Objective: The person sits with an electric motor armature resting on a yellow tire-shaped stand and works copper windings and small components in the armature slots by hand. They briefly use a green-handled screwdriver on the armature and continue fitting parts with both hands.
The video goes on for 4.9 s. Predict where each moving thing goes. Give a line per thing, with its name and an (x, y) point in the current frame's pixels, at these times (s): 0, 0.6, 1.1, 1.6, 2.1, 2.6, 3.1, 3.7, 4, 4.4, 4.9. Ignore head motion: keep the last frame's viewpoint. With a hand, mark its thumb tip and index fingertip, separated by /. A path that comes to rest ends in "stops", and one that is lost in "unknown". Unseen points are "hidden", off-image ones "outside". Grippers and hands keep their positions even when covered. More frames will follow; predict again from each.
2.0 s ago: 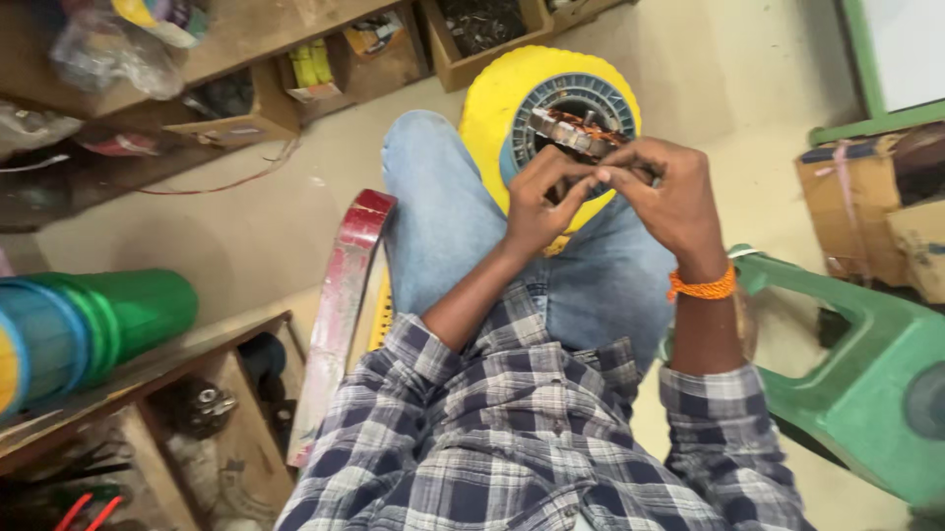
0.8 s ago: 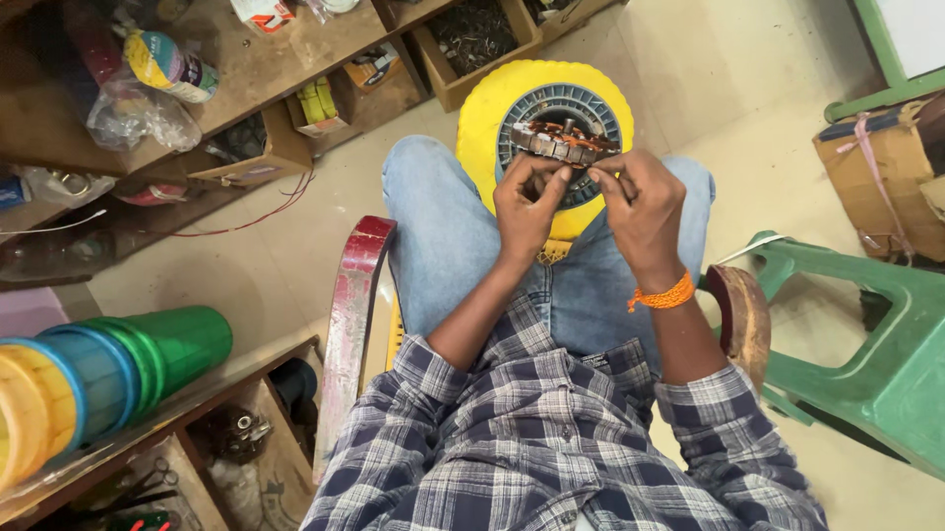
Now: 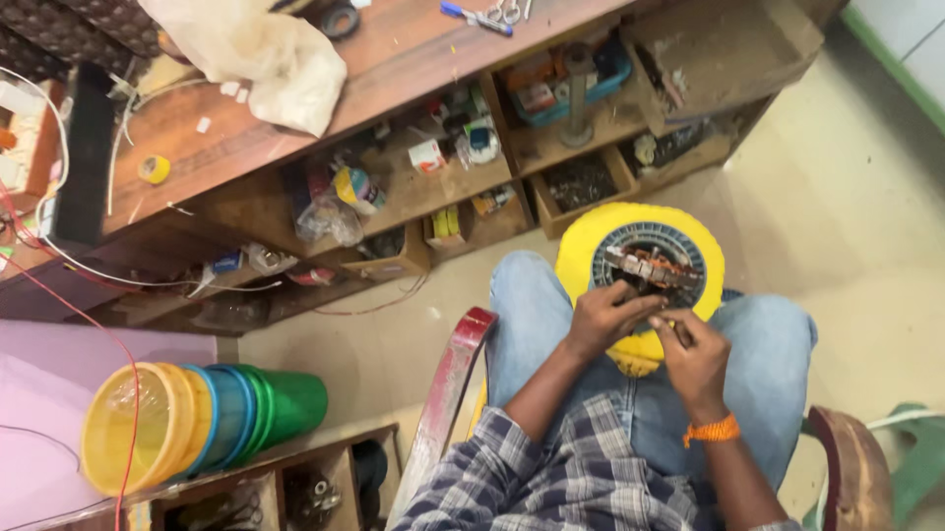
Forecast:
copper-wound motor armature with shaft: (651, 268) (655, 264) (657, 275) (663, 275) (672, 273) (665, 274) (667, 281) (667, 282) (661, 279) (653, 273) (650, 274)
left hand: (653, 311)/(667, 294) (666, 302)/(679, 290) (664, 324)/(668, 314) (670, 311)/(662, 308) (674, 301)/(667, 300) (677, 304)/(669, 277) (670, 306)/(688, 259) (659, 297)/(684, 267) (647, 299)/(683, 280) (658, 317)/(680, 305) (656, 306)/(650, 301)
right hand: (655, 319)/(663, 317) (672, 329)/(673, 326) (700, 336)/(701, 329) (697, 304)/(705, 289) (695, 248)/(699, 243) (693, 258)/(695, 254) (700, 307)/(707, 306) (671, 317)/(678, 312) (666, 319)/(672, 314) (666, 326)/(673, 314) (692, 293)/(694, 285)

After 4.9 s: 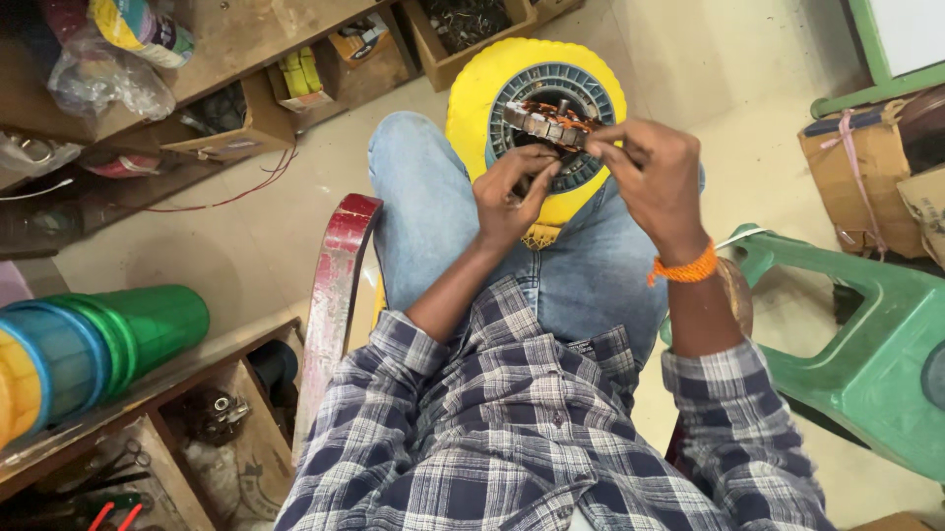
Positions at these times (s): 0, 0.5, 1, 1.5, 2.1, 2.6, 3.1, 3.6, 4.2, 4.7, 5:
copper-wound motor armature with shaft: (551, 127) (558, 128) (563, 138) (548, 129) (552, 121) (553, 102) (541, 101) (529, 99) (548, 103) (535, 104) (524, 99)
left hand: (557, 165)/(551, 159) (558, 156)/(554, 152) (571, 169)/(580, 97) (570, 137)/(585, 119) (557, 144)/(570, 110) (504, 107)/(491, 21) unknown
right hand: (594, 147)/(597, 137) (586, 106)/(589, 101) (601, 139)/(604, 135) (578, 148)/(584, 140) (574, 152)/(581, 137) (554, 130)/(563, 105) unknown

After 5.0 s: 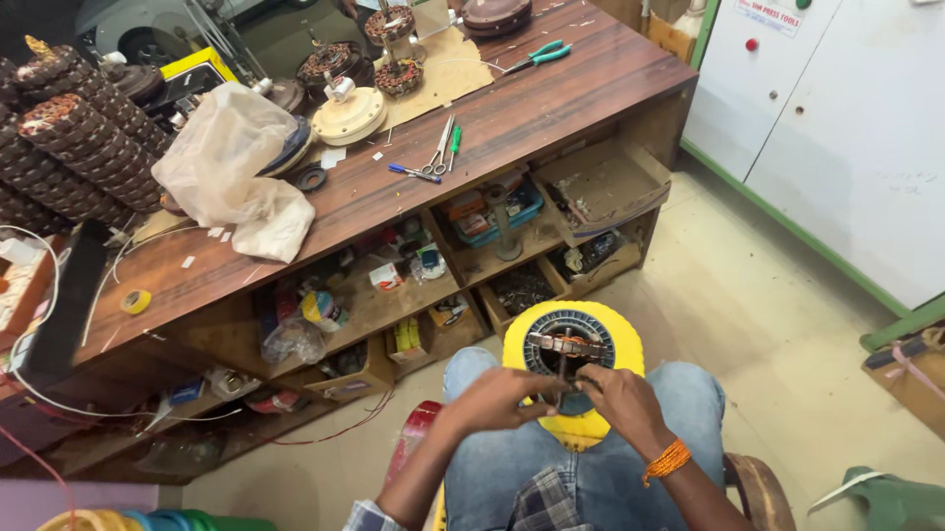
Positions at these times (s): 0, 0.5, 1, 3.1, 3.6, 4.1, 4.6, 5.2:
copper-wound motor armature with shaft: (565, 347) (564, 349) (568, 352) hidden (566, 342) (572, 344) (576, 355) (587, 357)
left hand: (553, 419)/(570, 391) (585, 424)/(592, 407) (561, 387)/(567, 374) unknown

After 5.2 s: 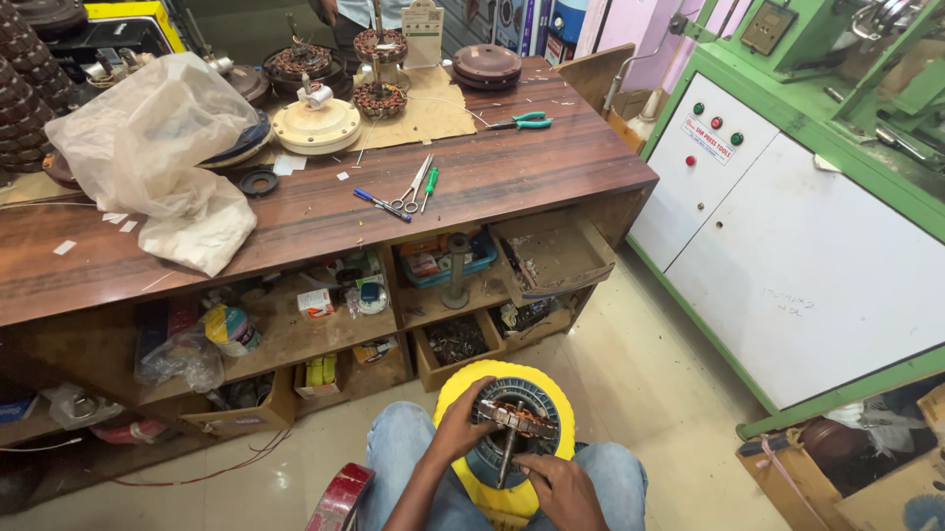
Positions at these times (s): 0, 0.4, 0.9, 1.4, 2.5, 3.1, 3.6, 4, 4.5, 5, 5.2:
left hand: (504, 426)/(497, 377) (501, 427)/(512, 393) (486, 437)/(477, 383) (471, 456)/(493, 430) (518, 450)/(523, 431) (522, 444)/(525, 429) (525, 467)/(526, 448) (525, 468)/(524, 455) (524, 446)/(520, 450) (532, 446)/(527, 451) (537, 444)/(534, 449)
right hand: (528, 471)/(515, 451) (533, 473)/(518, 457) (536, 481)/(516, 462) (539, 477)/(520, 459) (533, 473)/(513, 457) (513, 481)/(514, 468) (521, 501)/(514, 490) (519, 505)/(513, 493) (549, 441)/(552, 432) (535, 406)/(546, 404) (534, 397)/(543, 396)

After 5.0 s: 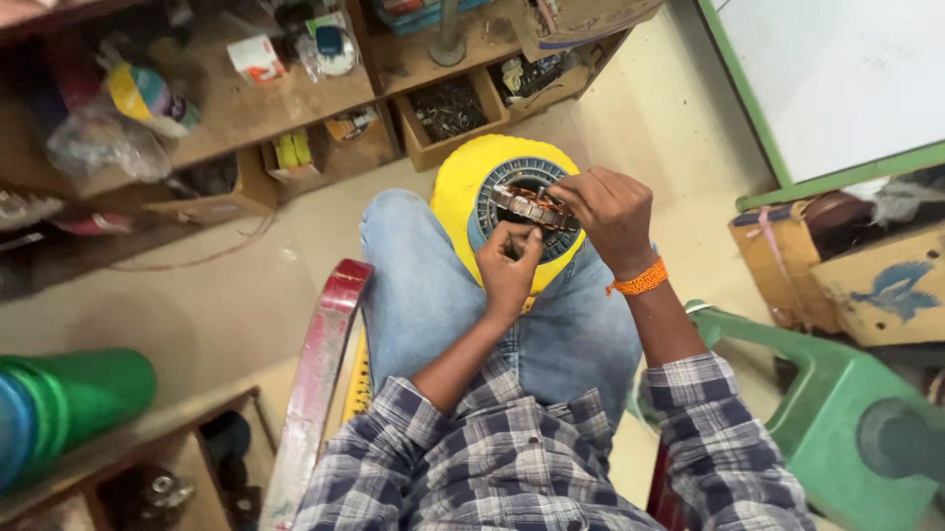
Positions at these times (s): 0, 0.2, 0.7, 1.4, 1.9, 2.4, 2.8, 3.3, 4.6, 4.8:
left hand: (540, 227)/(535, 232) (546, 224)/(542, 230) (555, 245)/(556, 213) (548, 238)/(569, 201) (532, 234)/(554, 213) (528, 232)/(548, 221) (526, 235)/(546, 216) (521, 239)/(549, 209) (517, 240)/(541, 206) (501, 182)/(516, 102)
right hand: (552, 186)/(565, 184) (550, 175)/(561, 173) (572, 186)/(579, 182) (551, 245)/(559, 240) (541, 248)/(544, 238) (537, 250)/(536, 238) (538, 248)/(537, 236) (536, 249)/(535, 237) stops

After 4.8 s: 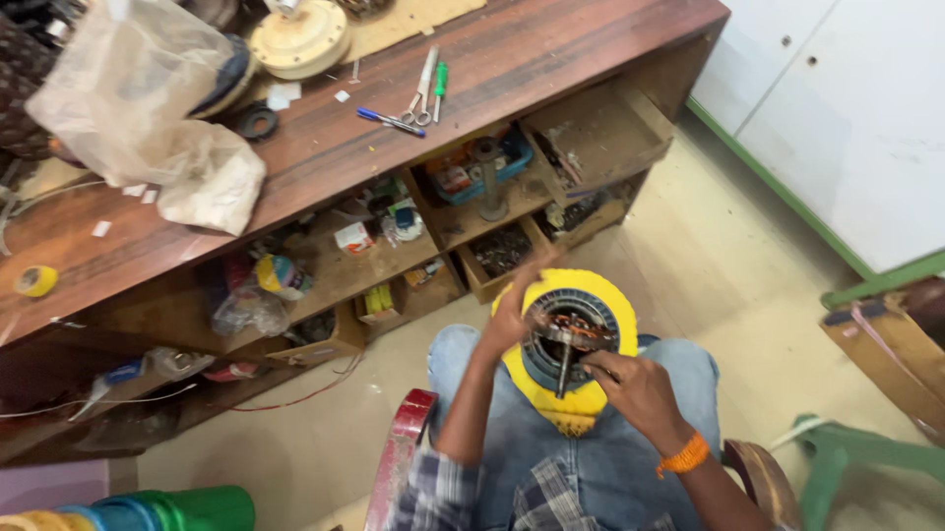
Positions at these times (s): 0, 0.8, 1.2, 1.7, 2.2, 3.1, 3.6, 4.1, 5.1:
copper-wound motor armature with shaft: (570, 336) (571, 329) (568, 332) (570, 324) (566, 322) (566, 319) (567, 314) (567, 303) (566, 315)
left hand: (543, 313)/(549, 247) (556, 356)/(585, 320) (554, 358)/(570, 321) (566, 345)/(572, 313) (570, 340)/(569, 310) (581, 336)/(569, 299) (587, 331)/(573, 295) (590, 328)/(576, 287) (570, 326)/(564, 298)
right hand: (590, 372)/(587, 364) (589, 362)/(584, 352) (571, 372)/(568, 362) (579, 364)/(572, 355) (581, 366)/(562, 353) (569, 358)/(557, 349) (576, 357)/(562, 349) (589, 353)/(567, 340) (597, 371)/(577, 356)

